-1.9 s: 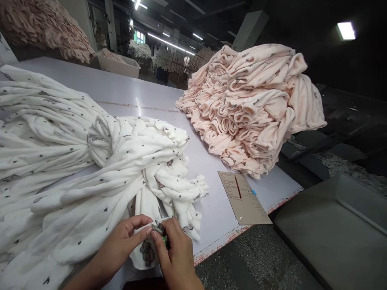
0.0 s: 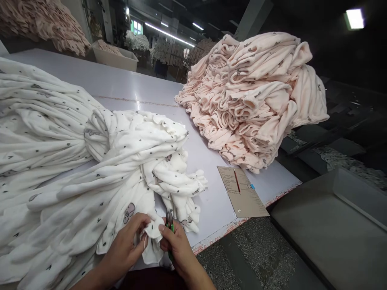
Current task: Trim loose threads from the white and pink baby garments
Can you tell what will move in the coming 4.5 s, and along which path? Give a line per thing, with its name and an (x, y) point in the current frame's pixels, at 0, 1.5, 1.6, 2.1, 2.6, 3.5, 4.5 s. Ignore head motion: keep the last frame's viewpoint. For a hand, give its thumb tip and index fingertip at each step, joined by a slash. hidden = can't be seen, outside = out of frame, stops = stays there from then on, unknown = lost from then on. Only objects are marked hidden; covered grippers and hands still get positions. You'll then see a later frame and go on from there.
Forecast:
green thread snips: (170, 226) (176, 214) (178, 225) (170, 227) (162, 227) (190, 215) (181, 248)
bunch of white printed baby garments: (127, 197) (129, 196) (128, 196) (128, 196) (127, 197) (126, 186) (130, 197)
left hand: (146, 234)/(152, 227) (153, 218)/(156, 222) (151, 215)/(156, 220) (154, 220)/(154, 225) (154, 224)/(156, 224) (123, 233)/(119, 241) (146, 221)/(145, 223)
right hand: (160, 224)/(161, 228) (170, 214)/(168, 208) (167, 222)/(167, 213) (160, 225)/(161, 218) (160, 227)/(155, 232) (182, 216)/(187, 204) (168, 248)/(164, 244)

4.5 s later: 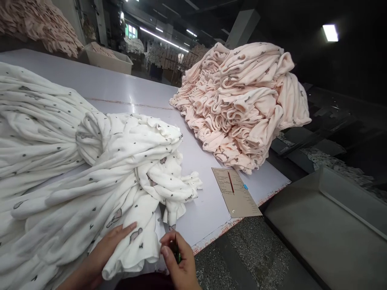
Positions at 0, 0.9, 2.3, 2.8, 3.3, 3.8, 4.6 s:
green thread snips: (176, 251) (175, 230) (159, 255) (153, 249) (154, 249) (175, 225) (170, 229)
left hand: (140, 225)/(140, 228) (149, 233)/(151, 229) (139, 234)/(145, 234) (141, 238)/(147, 237) (146, 238)/(151, 242) (151, 227)/(152, 233) (152, 224)/(154, 227)
right hand: (163, 251)/(159, 247) (160, 228)/(157, 227) (146, 263)/(149, 255) (145, 253)/(145, 256) (147, 250)/(147, 256) (163, 223)/(163, 231) (164, 233)/(163, 241)

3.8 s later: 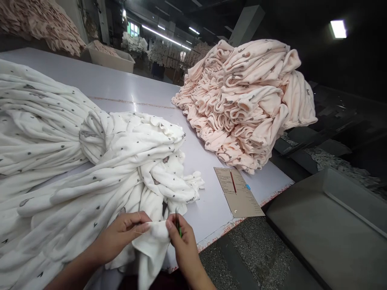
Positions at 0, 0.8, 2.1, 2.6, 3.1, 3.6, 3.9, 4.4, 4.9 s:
green thread snips: (178, 225) (172, 229) (195, 204) (167, 221) (183, 225) (172, 242) (163, 238) (165, 237) (160, 242)
bunch of white printed baby garments: (129, 200) (129, 200) (125, 192) (127, 189) (132, 193) stops
right hand: (165, 223)/(166, 231) (167, 233)/(166, 241) (189, 197)/(189, 199) (163, 225)/(166, 223) (172, 225)/(172, 224) (163, 240)/(161, 241) (153, 240)/(156, 245) (158, 238)/(159, 249) (153, 247)/(157, 253)

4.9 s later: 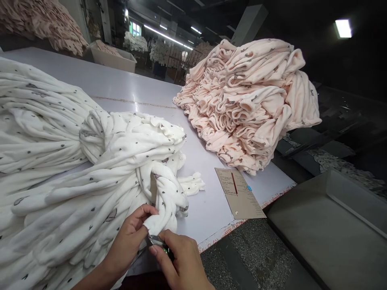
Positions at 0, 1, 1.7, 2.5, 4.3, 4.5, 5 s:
green thread snips: (160, 243) (161, 242) (185, 210) (176, 221) hidden hidden (194, 230)
left hand: (156, 225)/(156, 216) (159, 223)/(158, 217) (161, 206)/(162, 214) (160, 212)/(167, 214) (119, 204)/(108, 213) (133, 230)/(135, 211) (142, 238)/(155, 228)
right hand: (153, 249)/(157, 255) (155, 243)/(158, 252) (176, 207)/(175, 210) (171, 223)/(166, 226) (173, 217)/(170, 220) (179, 216)/(171, 218) (177, 229)/(183, 217)

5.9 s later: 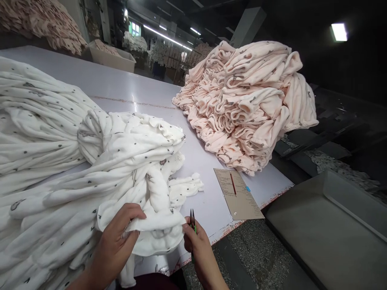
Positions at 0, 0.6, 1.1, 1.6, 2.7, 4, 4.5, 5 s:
green thread snips: (193, 224) (161, 248) (162, 249) (162, 249) (165, 252) (169, 239) (197, 202) (176, 224)
left hand: (133, 227)/(143, 220) (140, 235)/(158, 231) (145, 237)/(162, 235) (145, 236)/(161, 233) (146, 244)/(164, 236) (161, 224)/(161, 228) (141, 233)/(139, 242) unknown
right hand: (185, 220)/(184, 225) (154, 253)/(152, 251) (155, 253)/(155, 255) (157, 253)/(156, 255) (156, 261)/(160, 255) (162, 238)/(163, 236) (189, 199)/(186, 201) (165, 220)/(168, 232)

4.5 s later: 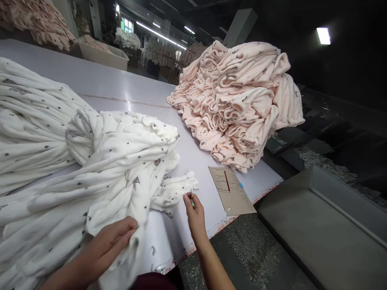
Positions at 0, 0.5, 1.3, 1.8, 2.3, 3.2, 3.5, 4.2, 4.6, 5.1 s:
green thread snips: (192, 200) (171, 222) (181, 225) (178, 237) (173, 244) (164, 259) (156, 245) (155, 249) (158, 249) (177, 229)
bunch of white printed baby garments: (121, 195) (122, 199) stops
right hand: (184, 197)/(181, 199) (160, 219)/(163, 230) (169, 223)/(167, 221) (158, 239)/(162, 222) (166, 242)/(162, 241) (150, 265)/(153, 256) (147, 252)/(148, 250) (143, 254)/(142, 253) (146, 253)/(150, 253) (164, 224)/(164, 223)

